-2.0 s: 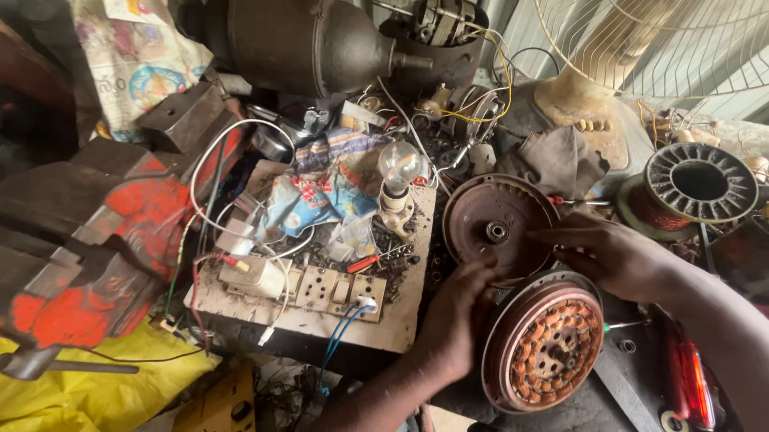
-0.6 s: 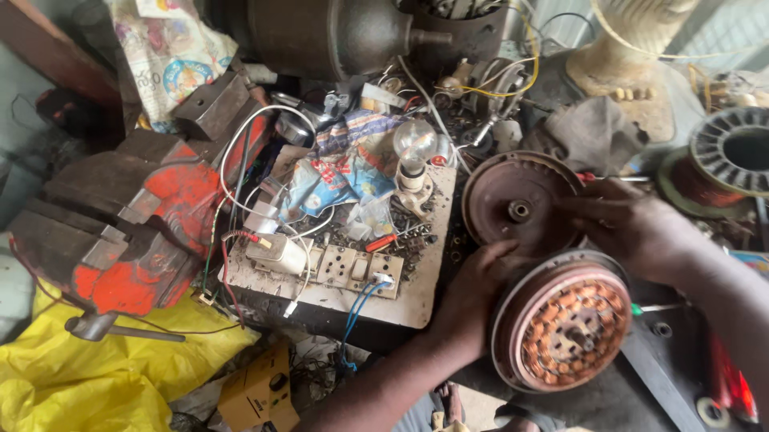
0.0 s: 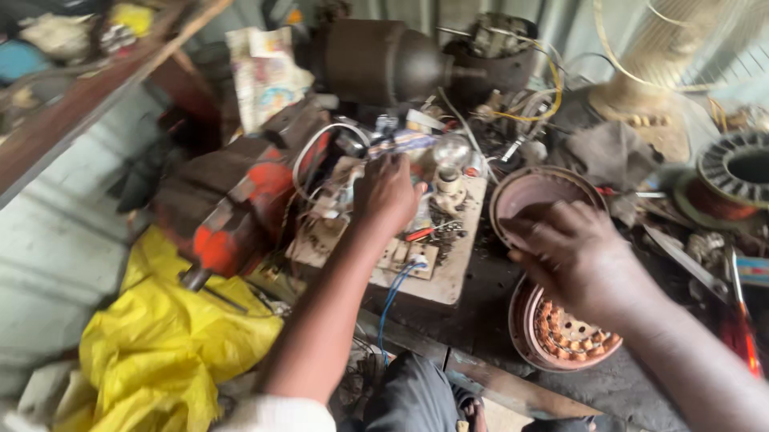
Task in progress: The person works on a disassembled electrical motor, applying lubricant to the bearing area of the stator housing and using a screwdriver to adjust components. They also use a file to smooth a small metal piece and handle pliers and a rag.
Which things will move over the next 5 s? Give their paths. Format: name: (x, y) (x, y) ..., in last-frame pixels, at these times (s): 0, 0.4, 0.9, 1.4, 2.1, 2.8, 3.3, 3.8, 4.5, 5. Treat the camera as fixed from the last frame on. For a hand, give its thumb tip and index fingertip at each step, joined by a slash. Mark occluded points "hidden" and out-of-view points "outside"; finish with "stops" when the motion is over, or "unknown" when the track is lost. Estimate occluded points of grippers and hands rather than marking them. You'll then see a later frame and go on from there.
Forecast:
crumpled printed newspaper: (390, 150) (416, 151) (439, 101) (468, 171) (456, 121) (527, 98) (510, 311) (390, 218) (503, 276) (494, 231)
large metal scissors: (690, 263) (690, 263) (690, 263) (690, 263) (690, 263) (690, 263) (690, 263) (690, 263) (690, 263) (699, 291)
left hand: (426, 191)/(413, 161) (398, 169)/(398, 161) (411, 135)/(405, 132) (451, 227)/(442, 130) (410, 139)/(413, 122) (441, 184)/(475, 137) (500, 274)/(495, 246) (417, 236)/(416, 219) (509, 289)/(524, 282) (519, 215)/(516, 209)
right hand: (520, 261)/(505, 225) (459, 268)/(440, 229) (436, 221)/(451, 167) (458, 209)/(446, 196) (446, 195)/(406, 178) (472, 175)/(485, 162) (537, 254)/(474, 255) (438, 346)/(432, 295) (521, 363)/(511, 321) (701, 342)/(716, 329)

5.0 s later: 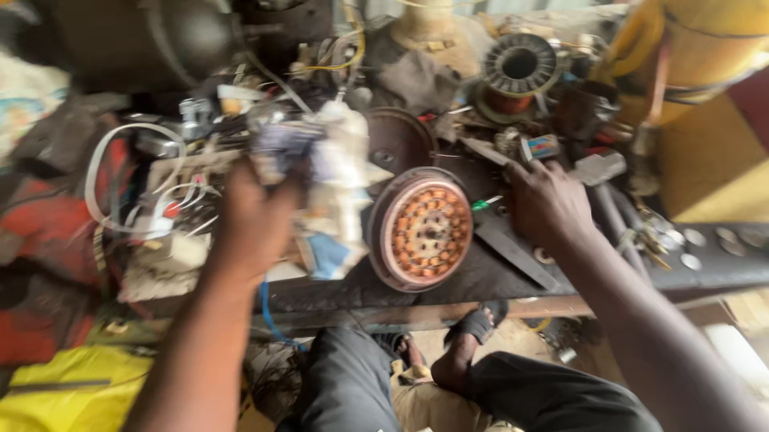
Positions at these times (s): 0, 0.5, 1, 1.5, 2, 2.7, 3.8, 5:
crumpled printed newspaper: (322, 186) (439, 141) (291, 58) (91, 126) (118, 146) stops
large metal scissors: (496, 157) (541, 80) (533, 154) (528, 199) (523, 210) (532, 208) (580, 241) (588, 386)
small translucent plastic strip: hidden hidden hidden hidden hidden hidden (509, 337) (518, 351)
left hand: (306, 168)/(304, 161) (418, 119)/(394, 99) (258, 56)/(210, 31) (157, 145)/(91, 112) (195, 174)/(191, 176) (213, 171)/(204, 164) (529, 327)/(518, 282) (498, 353)/(505, 357)
right hand: (511, 197)/(517, 181) (530, 94)/(540, 96) (571, 186)/(549, 192) (545, 209)/(526, 215) (549, 248)/(548, 247) (545, 283)/(550, 266) (535, 335)/(554, 270) (555, 404)/(568, 357)

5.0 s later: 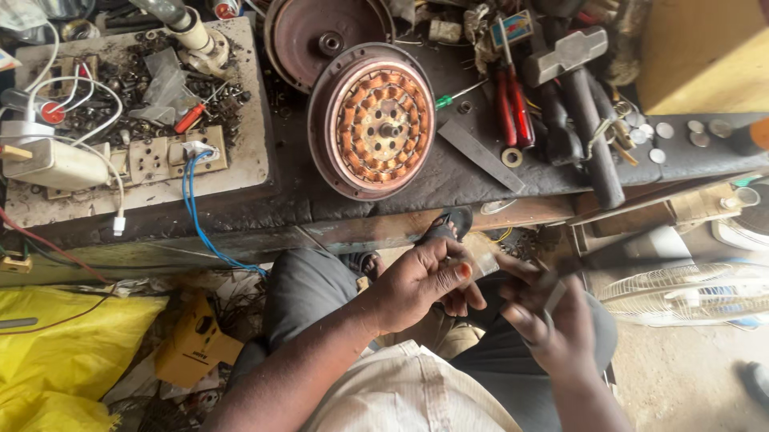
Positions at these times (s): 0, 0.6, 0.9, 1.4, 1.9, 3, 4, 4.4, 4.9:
large metal scissors: (553, 294) (539, 242) (524, 234) (508, 229) (493, 329) (470, 307) (493, 104) (447, 82) (447, 82)
small translucent plastic strip: (484, 264) (466, 283) (461, 279) (461, 275) (473, 265) (462, 269) (402, 249) (336, 234) (127, 99)
left hand: (463, 266)/(471, 272) (459, 286)/(463, 282) (448, 278)/(451, 278) (449, 285)/(449, 272) (454, 267)/(456, 259) (454, 276)/(451, 269) (405, 261)/(412, 255) (331, 241)/(346, 226) (134, 105)/(144, 102)
right hand: (518, 315)/(534, 270) (483, 297)/(502, 280) (474, 297)/(492, 283) (476, 295)/(491, 286) (501, 406)/(497, 358) (471, 367)/(470, 353) (511, 154)/(534, 151) (472, 138)/(480, 125) (138, 109)/(133, 94)

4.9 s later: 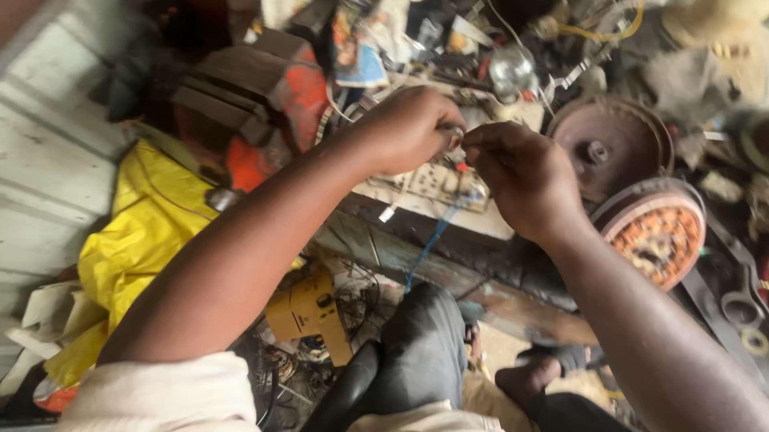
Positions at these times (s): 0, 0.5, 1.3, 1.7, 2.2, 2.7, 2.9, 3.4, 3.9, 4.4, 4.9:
small translucent plastic strip: (457, 140) (453, 120) (449, 94) hidden hidden hidden hidden hidden (445, 137) (433, 138) (437, 139)
small crumpled clear plastic bag: (460, 146) (460, 146) (460, 146) (460, 146) (460, 146) (460, 146) (462, 150) (470, 146) (474, 140) (471, 131) (471, 149)
left hand: (451, 144)/(454, 143) (415, 109)/(418, 110) (425, 94)/(426, 104) (433, 111)/(430, 121) (426, 119)/(428, 120) (427, 116)/(431, 118) (425, 121)/(429, 121) (442, 124)/(444, 127) (444, 122)/(440, 123) stops
right hand: (471, 158)/(471, 143) (442, 116)/(445, 107) (456, 110)/(458, 103) (491, 140)/(469, 127) (493, 116)/(502, 117) (470, 144)/(472, 137) (455, 161)/(461, 148) (526, 114)/(544, 125) (466, 154)/(478, 128) (468, 138)/(491, 131) (469, 134)/(479, 124)

